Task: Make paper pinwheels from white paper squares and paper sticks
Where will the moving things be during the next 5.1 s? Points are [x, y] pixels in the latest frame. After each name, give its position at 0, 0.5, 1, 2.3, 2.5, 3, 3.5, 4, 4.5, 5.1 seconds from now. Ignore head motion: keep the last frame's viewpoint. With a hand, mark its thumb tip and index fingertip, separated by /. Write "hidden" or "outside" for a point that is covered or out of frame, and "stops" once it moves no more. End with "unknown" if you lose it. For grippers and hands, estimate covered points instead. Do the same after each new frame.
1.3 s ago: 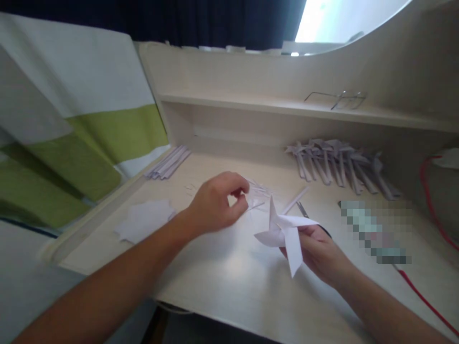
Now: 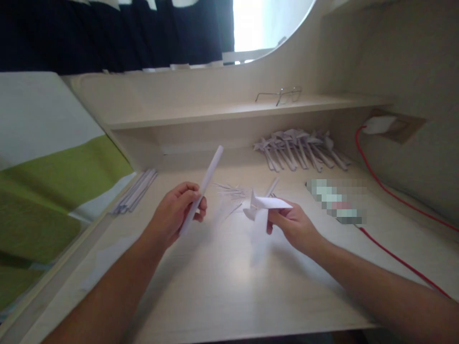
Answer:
white paper pinwheel head: [260, 207] [273, 197] [275, 201] [273, 258] [274, 258] [264, 245] [214, 189] [236, 175] [279, 138] [276, 136]
rolled white paper stick: [202, 190] [241, 211] [245, 215] [256, 259] [256, 258] [250, 241] [233, 243] [255, 214] [286, 160] [283, 154]
left hand: [204, 194]/[200, 195] [241, 215]/[250, 221] [245, 225]/[250, 221] [250, 262]/[258, 249] [251, 261]/[259, 251] [245, 245]/[254, 234] [216, 194]/[216, 196] [226, 201]/[227, 199] [256, 229]/[263, 231] [253, 228]/[261, 231]
right hand: [261, 210]/[265, 219] [282, 196]/[279, 203] [279, 202]/[279, 207] [279, 259]/[272, 257] [281, 257]/[272, 258] [274, 251]/[271, 249] [240, 255]/[243, 254] [261, 234]/[270, 243] [289, 171]/[292, 167] [284, 158]/[288, 153]

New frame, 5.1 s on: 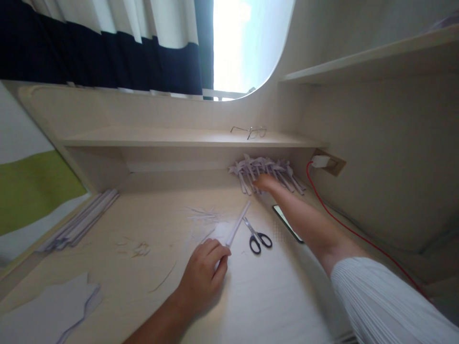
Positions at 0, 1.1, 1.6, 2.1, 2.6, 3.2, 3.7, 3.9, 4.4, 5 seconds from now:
white paper square: [47, 312] [50, 311] [192, 267] [214, 327] [211, 317] [212, 321] [209, 323] [208, 323] [206, 321] [205, 317]
left hand: [223, 258]/[231, 260] [43, 317]/[47, 317] [161, 294]/[164, 292] outside [202, 342]/outside [199, 343]/[197, 343] [194, 342]/[195, 343] [194, 339]/[196, 343] [191, 342]/[199, 338] [196, 333]/[199, 332]
right hand: [254, 183]/[257, 180] [199, 289]/[204, 294] [217, 273]/[211, 270] outside [222, 309]/[225, 318] [220, 303]/[224, 310] [217, 304]/[221, 306] [218, 304]/[222, 306] [218, 302]/[221, 305] [215, 301]/[220, 302]

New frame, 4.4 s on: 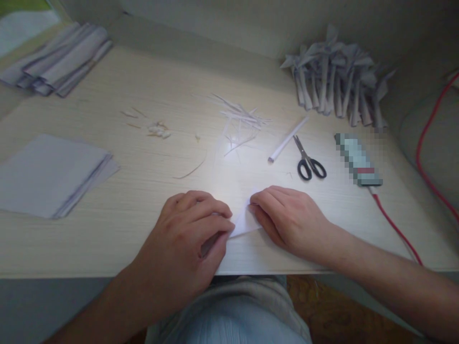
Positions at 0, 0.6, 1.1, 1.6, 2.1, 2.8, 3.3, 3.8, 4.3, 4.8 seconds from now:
white paper square: [242, 221] [242, 218] [242, 218] [244, 217] [248, 218] [250, 217] [250, 219] [263, 219] [264, 225] [279, 279]
left hand: [226, 233]/[236, 233] [232, 228]/[234, 228] [231, 227]/[234, 230] [231, 226]/[242, 224] [232, 237]/[246, 236] [227, 243]/[247, 242] [227, 237]/[246, 242] [224, 237]/[248, 236] [222, 275]/[245, 260] [245, 294]/[255, 301]
right hand: [255, 209]/[254, 211] [252, 207]/[253, 208] [251, 206]/[252, 207] [252, 205]/[255, 204] [253, 204]/[256, 200] [256, 198]/[258, 200] [261, 203]/[260, 201] [243, 295]/[255, 231] [260, 272]/[274, 224] [274, 281]/[277, 263]

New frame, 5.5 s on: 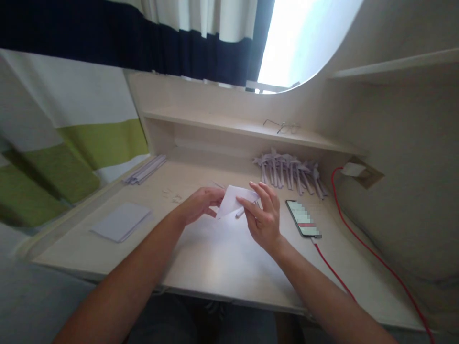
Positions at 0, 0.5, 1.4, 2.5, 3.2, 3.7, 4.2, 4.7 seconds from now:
white paper square: [232, 201] [228, 194] [208, 185] [207, 189] stops
black-handled scissors: [265, 216] [263, 215] [241, 208] [233, 220] stops
left hand: [229, 191]/[233, 201] [225, 195]/[224, 198] [204, 187]/[200, 194] [204, 191]/[198, 198] stops
right hand: [248, 206]/[236, 199] [268, 221]/[274, 228] [230, 221]/[231, 215] [223, 226]/[232, 232] [222, 227]/[232, 232] [223, 226]/[235, 233] [224, 229]/[240, 233] [224, 228]/[240, 234]

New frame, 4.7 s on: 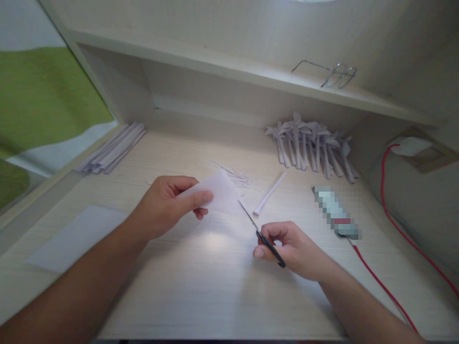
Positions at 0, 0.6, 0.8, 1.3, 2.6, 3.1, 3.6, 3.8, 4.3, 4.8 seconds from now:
white paper square: [219, 192] [227, 202] [227, 202] [227, 204] [235, 225] [234, 224] [236, 215] [232, 201] [247, 238] [272, 326]
black-handled scissors: [259, 231] [258, 231] [258, 231] [257, 232] [257, 235] [255, 231] [263, 211] [284, 196] [292, 218] [291, 217]
left hand: [213, 195]/[205, 211] [221, 205]/[211, 222] [221, 204]/[211, 222] [222, 206]/[212, 222] [230, 215]/[217, 236] [230, 213]/[217, 234] [230, 211]/[218, 230] [223, 212]/[221, 220] [243, 260]/[232, 245] outside/[252, 327]
right hand: [251, 254]/[273, 255] [250, 256]/[263, 255] [251, 257]/[268, 255] [248, 256]/[266, 257] [244, 255]/[249, 254] [244, 252]/[258, 255] [252, 225]/[262, 236] [281, 209]/[287, 212] [303, 236]/[309, 234] outside/[289, 322]

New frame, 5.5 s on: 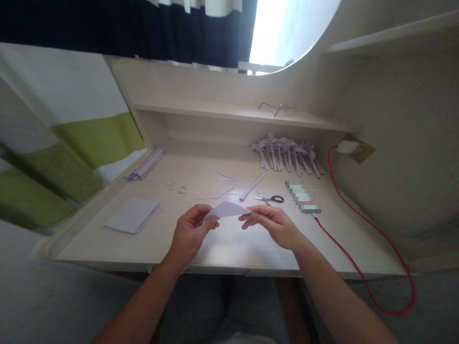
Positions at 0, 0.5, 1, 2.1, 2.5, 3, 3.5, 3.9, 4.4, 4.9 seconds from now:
white paper square: [228, 209] [229, 215] [234, 245] [227, 241] [227, 242] [226, 241] [226, 239] [226, 239] [226, 239] [230, 238]
left hand: [220, 217]/[215, 214] [219, 225]/[219, 218] [232, 266]/[246, 244] [215, 244]/[220, 247] [218, 245]/[218, 246] [218, 241]/[215, 245] [219, 241]/[216, 244] [218, 241]/[215, 243] [216, 242]/[219, 239] [211, 252]/[229, 239]
right hand: [251, 213]/[242, 215] [239, 224]/[237, 215] [246, 250]/[239, 249] [239, 238]/[239, 240] [235, 231]/[239, 235] [235, 232]/[238, 235] [233, 230]/[238, 235] [233, 230]/[237, 236] [233, 231]/[237, 236] [234, 229]/[237, 232]

